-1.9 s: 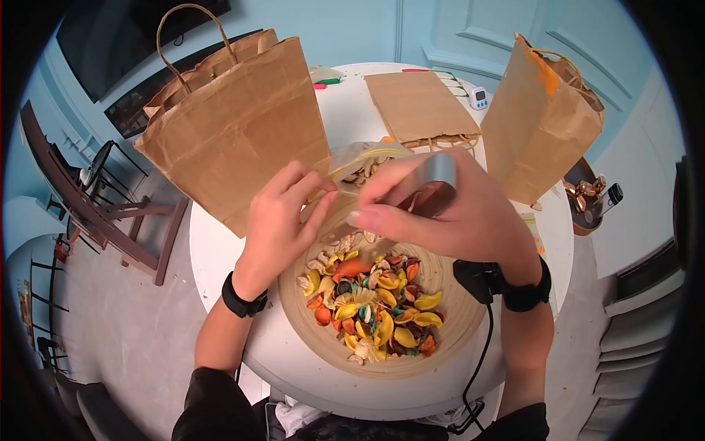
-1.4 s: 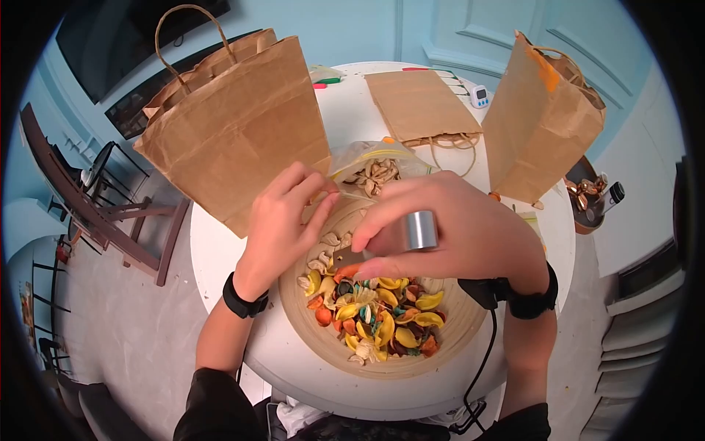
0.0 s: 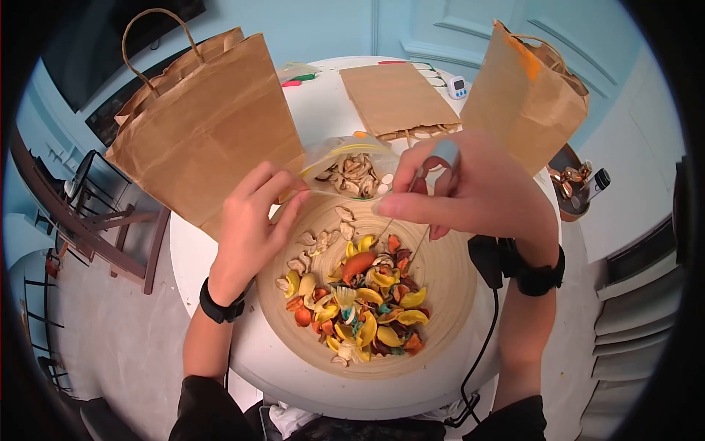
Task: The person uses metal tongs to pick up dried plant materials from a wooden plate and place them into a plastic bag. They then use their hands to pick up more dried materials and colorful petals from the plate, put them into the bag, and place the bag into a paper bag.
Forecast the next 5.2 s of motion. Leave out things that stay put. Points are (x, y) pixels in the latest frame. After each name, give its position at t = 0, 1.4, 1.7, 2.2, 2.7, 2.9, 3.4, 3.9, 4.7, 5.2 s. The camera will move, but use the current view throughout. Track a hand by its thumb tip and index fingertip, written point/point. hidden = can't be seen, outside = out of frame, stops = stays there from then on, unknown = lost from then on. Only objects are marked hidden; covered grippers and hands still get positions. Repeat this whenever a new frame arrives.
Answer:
metal tongs: (426, 187) (434, 156) (402, 175) (378, 187) (429, 158) (460, 109) (466, 130) (424, 173) (448, 120) (387, 202)
clear zip bag of beige dried pieces: (349, 170) hidden (348, 168) (338, 170) (357, 168) (369, 170) (364, 164) (364, 166) (354, 160) (342, 158)
right hand: (381, 214)/(412, 203) (417, 201)/(429, 167) (395, 213)/(408, 182) (377, 231)/(397, 191) (410, 184)/(411, 165) (430, 127)/(425, 108) (445, 156)/(436, 119) (416, 211)/(419, 189) (421, 164)/(437, 133) (389, 258)/(391, 213)

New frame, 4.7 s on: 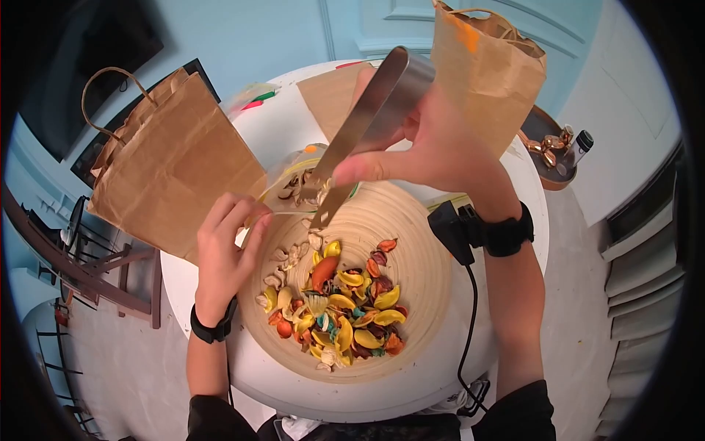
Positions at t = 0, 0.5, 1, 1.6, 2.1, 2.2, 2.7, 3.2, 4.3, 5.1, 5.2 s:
metal tongs: (363, 130) (323, 218) (328, 218) (351, 191) (346, 200) (341, 204) (358, 192) (348, 200) (382, 159) (302, 177) (298, 175)
clear zip bag of beige dried pieces: (301, 180) (289, 180) (292, 181) (303, 183) (301, 184) (297, 185) (305, 184) (303, 185) (311, 183) (277, 182) (273, 183)
left hand: (264, 218)/(262, 214) (265, 217)/(263, 213) (267, 218)/(264, 215) (266, 219)/(262, 215) (267, 220)/(263, 214) (266, 220)/(263, 214) (267, 221)/(264, 216) (270, 222)/(264, 217) (268, 222)/(265, 216) (255, 209)/(253, 206) (253, 208)/(252, 205)
right hand: (337, 182)/(359, 144) (328, 270)/(332, 227) (328, 269)/(344, 227) (336, 237)/(340, 193) (335, 247)/(357, 212) (335, 251)/(357, 216) (350, 240)/(348, 205) (353, 249)/(357, 221) (365, 203)/(364, 158) (280, 212)/(306, 176) (278, 212)/(302, 177)

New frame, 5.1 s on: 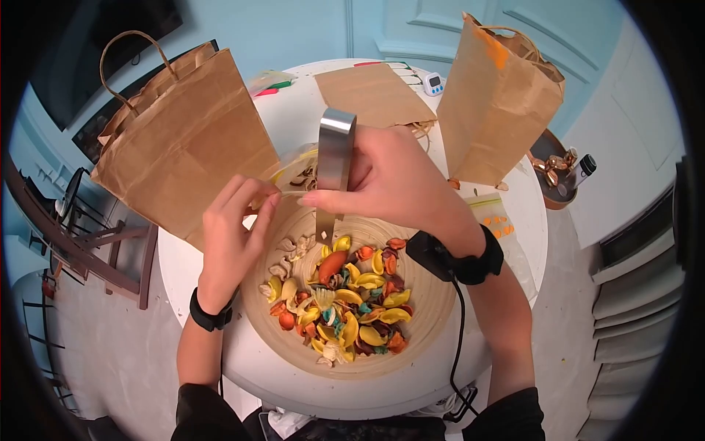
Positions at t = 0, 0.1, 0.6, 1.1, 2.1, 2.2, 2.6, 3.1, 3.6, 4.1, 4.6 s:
metal tongs: (332, 171) (326, 168) (312, 182) (318, 180) (399, 105) (390, 118) (335, 190) (368, 168) (329, 192) (364, 156) (359, 165)
clear zip bag of beige dried pieces: (298, 173) (295, 173) (288, 173) (290, 175) (328, 172) (323, 172) (305, 173) (318, 175) (303, 176) (315, 177) (313, 176)
right hand: (307, 203)/(333, 170) (303, 204)/(328, 170) (302, 211)/(325, 184) (305, 211)/(333, 186) (361, 132)/(369, 99) (349, 156)/(354, 118) (327, 222)/(326, 183) (341, 204)/(346, 168) (320, 222)/(326, 185) (334, 193)/(340, 152) (328, 226)/(343, 169)

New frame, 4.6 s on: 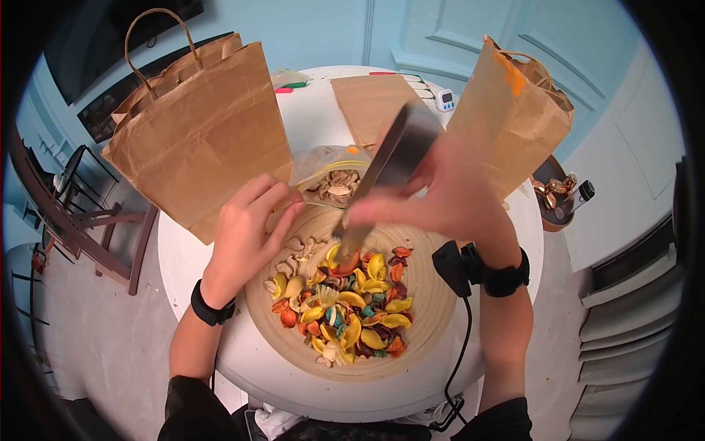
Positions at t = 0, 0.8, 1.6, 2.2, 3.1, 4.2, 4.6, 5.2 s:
metal tongs: (388, 171) (343, 221) (377, 197) (362, 211) (371, 212) (349, 218) (391, 197) (409, 187)
right hand: (354, 227)/(370, 174) (340, 276)/(353, 241) (363, 249)/(368, 203) (349, 264)/(369, 231) (367, 255)/(366, 215) (339, 261)/(350, 240) (374, 237)/(375, 197) (376, 239)/(379, 179)

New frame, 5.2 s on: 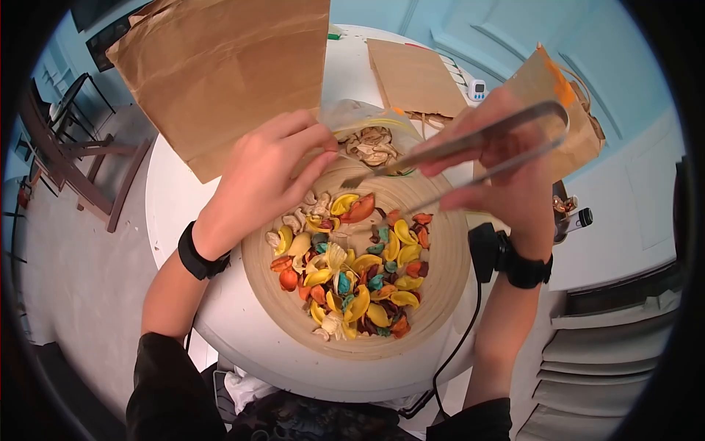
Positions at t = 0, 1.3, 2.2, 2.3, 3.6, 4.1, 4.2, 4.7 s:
metal tongs: (479, 157) (361, 240) (357, 189) (351, 183) (323, 215) (333, 199) (336, 197) (399, 162)
clear zip bag of beige dried pieces: (369, 140) (359, 142) (351, 137) (347, 135) (356, 144) (350, 138) stops
right hand: (428, 205)/(448, 140) (336, 257)/(338, 219) (319, 213)/(356, 185) (318, 196)/(356, 174) (289, 226)/(334, 237) (298, 205)/(332, 226) (302, 203)/(333, 220) (383, 138)/(398, 176)

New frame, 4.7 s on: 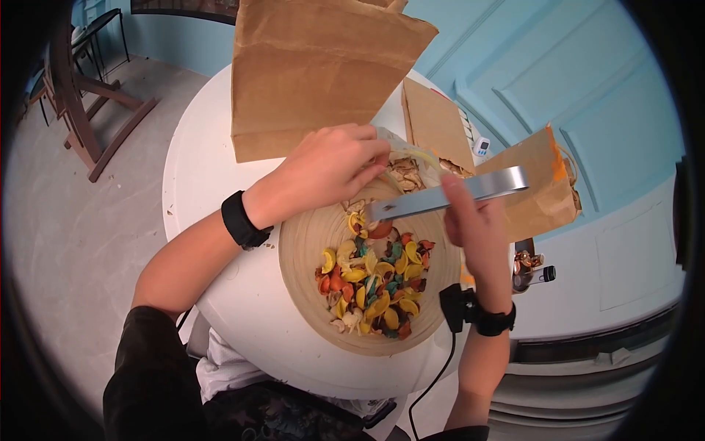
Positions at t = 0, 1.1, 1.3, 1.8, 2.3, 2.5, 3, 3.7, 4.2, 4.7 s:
metal tongs: (448, 195) (410, 182) (410, 182) (408, 187) (433, 188) (471, 185) (459, 197) (411, 192) (415, 189) (405, 188)
right hand: (444, 175)/(442, 205) (390, 177)/(397, 186) (383, 176)/(393, 189) (382, 180)/(394, 198) (416, 176)/(419, 197) (471, 167)/(467, 199) (442, 183)/(449, 208) (376, 189)/(386, 198) (382, 188)/(385, 190) (382, 182)/(378, 193)

